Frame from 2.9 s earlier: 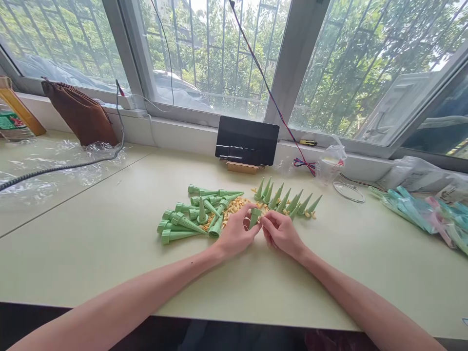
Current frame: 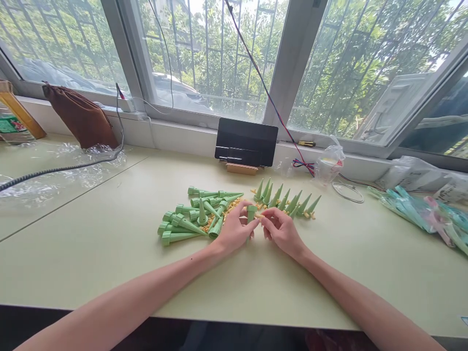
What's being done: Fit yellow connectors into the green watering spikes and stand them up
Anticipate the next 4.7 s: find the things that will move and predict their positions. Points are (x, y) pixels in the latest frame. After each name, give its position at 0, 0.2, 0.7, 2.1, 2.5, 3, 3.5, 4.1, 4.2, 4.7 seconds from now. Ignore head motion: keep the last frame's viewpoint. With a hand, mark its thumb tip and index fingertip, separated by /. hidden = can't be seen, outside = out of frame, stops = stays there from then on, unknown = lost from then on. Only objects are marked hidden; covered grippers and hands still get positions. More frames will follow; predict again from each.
left hand: (264, 218)/(256, 209) (264, 219)/(257, 209) (264, 220)/(258, 210) (264, 221)/(259, 210) (264, 222)/(259, 210) (263, 224)/(260, 213) (263, 223)/(261, 208) (255, 218)/(254, 200) stops
right hand: (263, 216)/(263, 223) (262, 217)/(264, 221) (265, 215)/(268, 229) (265, 216)/(271, 230) (264, 216)/(272, 232) (263, 217)/(270, 232) (267, 213)/(271, 229) (271, 207)/(271, 215) stops

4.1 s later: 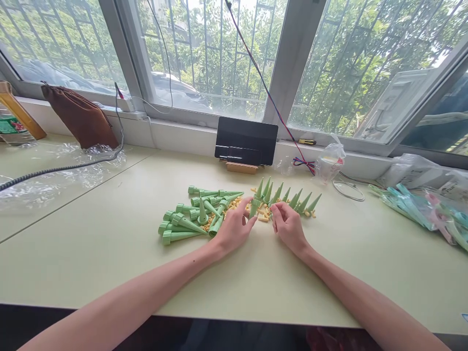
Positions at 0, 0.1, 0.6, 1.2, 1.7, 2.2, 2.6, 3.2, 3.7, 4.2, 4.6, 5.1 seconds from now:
green watering spike: (254, 207) (254, 208) (253, 213) (251, 214) (255, 220) (260, 223) (256, 218) (252, 187) (253, 193) stops
left hand: (256, 217)/(255, 199) (255, 218)/(255, 200) (255, 220)/(255, 208) (255, 215)/(254, 206) (257, 219)/(255, 208) (260, 223)/(261, 214) (255, 217)/(257, 211) (265, 241)/(274, 242) (266, 244)/(275, 247) (265, 242)/(275, 246) (263, 244)/(270, 254) (263, 246)/(266, 256)
right hand: (272, 206)/(272, 214) (272, 206)/(272, 214) (272, 207)/(273, 216) (260, 229)/(256, 220) (255, 236)/(255, 238) (260, 232)/(259, 233) (259, 226)/(260, 231) (253, 183)/(255, 188) (254, 188)/(255, 194) (254, 186)/(251, 181) (261, 216)/(256, 218) (258, 216)/(253, 209)

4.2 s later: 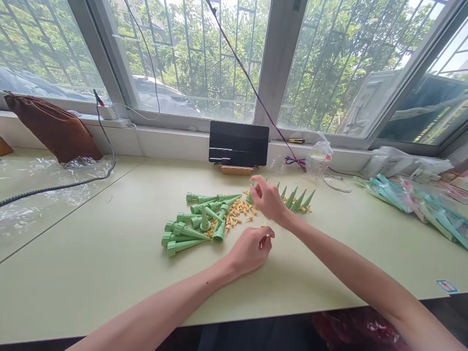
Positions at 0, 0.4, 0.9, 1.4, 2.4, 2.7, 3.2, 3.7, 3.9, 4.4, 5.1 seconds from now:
left hand: (267, 241)/(277, 243) (266, 243)/(273, 252) (266, 245)/(270, 254) (265, 242)/(268, 252) (246, 224)/(248, 220) (245, 221)/(246, 220) (233, 227)/(237, 225) (234, 230)/(237, 225) (233, 230)/(237, 225) (233, 234)/(241, 226) (227, 233)/(240, 219)
right hand: (252, 188)/(249, 183) (261, 216)/(256, 219) (258, 217)/(252, 210) (255, 221)/(249, 216) stops

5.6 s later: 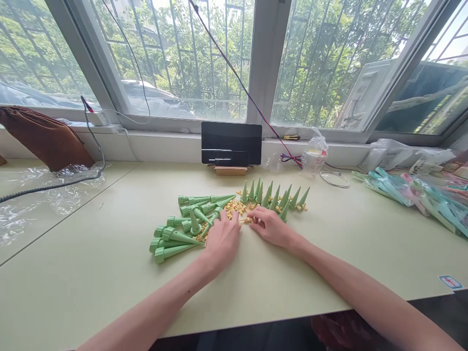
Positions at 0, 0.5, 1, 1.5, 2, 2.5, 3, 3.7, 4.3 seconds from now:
green watering spike: hidden hidden (239, 227) (239, 224) (240, 217) (245, 218) (248, 219) (249, 217) (245, 216)
left hand: (235, 226)/(234, 221) (243, 218)/(246, 206) (245, 209)/(243, 207) (237, 203)/(240, 209) (240, 212)/(243, 213) (251, 216)/(245, 213) (250, 223)/(249, 221) (249, 223)/(253, 220) (250, 213)/(243, 222)
right hand: (252, 224)/(246, 221) (252, 220)/(246, 221) (252, 219)/(247, 222) (252, 219)/(247, 220) (253, 217)/(248, 220) (251, 222)/(247, 226) (254, 223)/(251, 226) (254, 217)/(254, 223) (254, 214)/(251, 216)

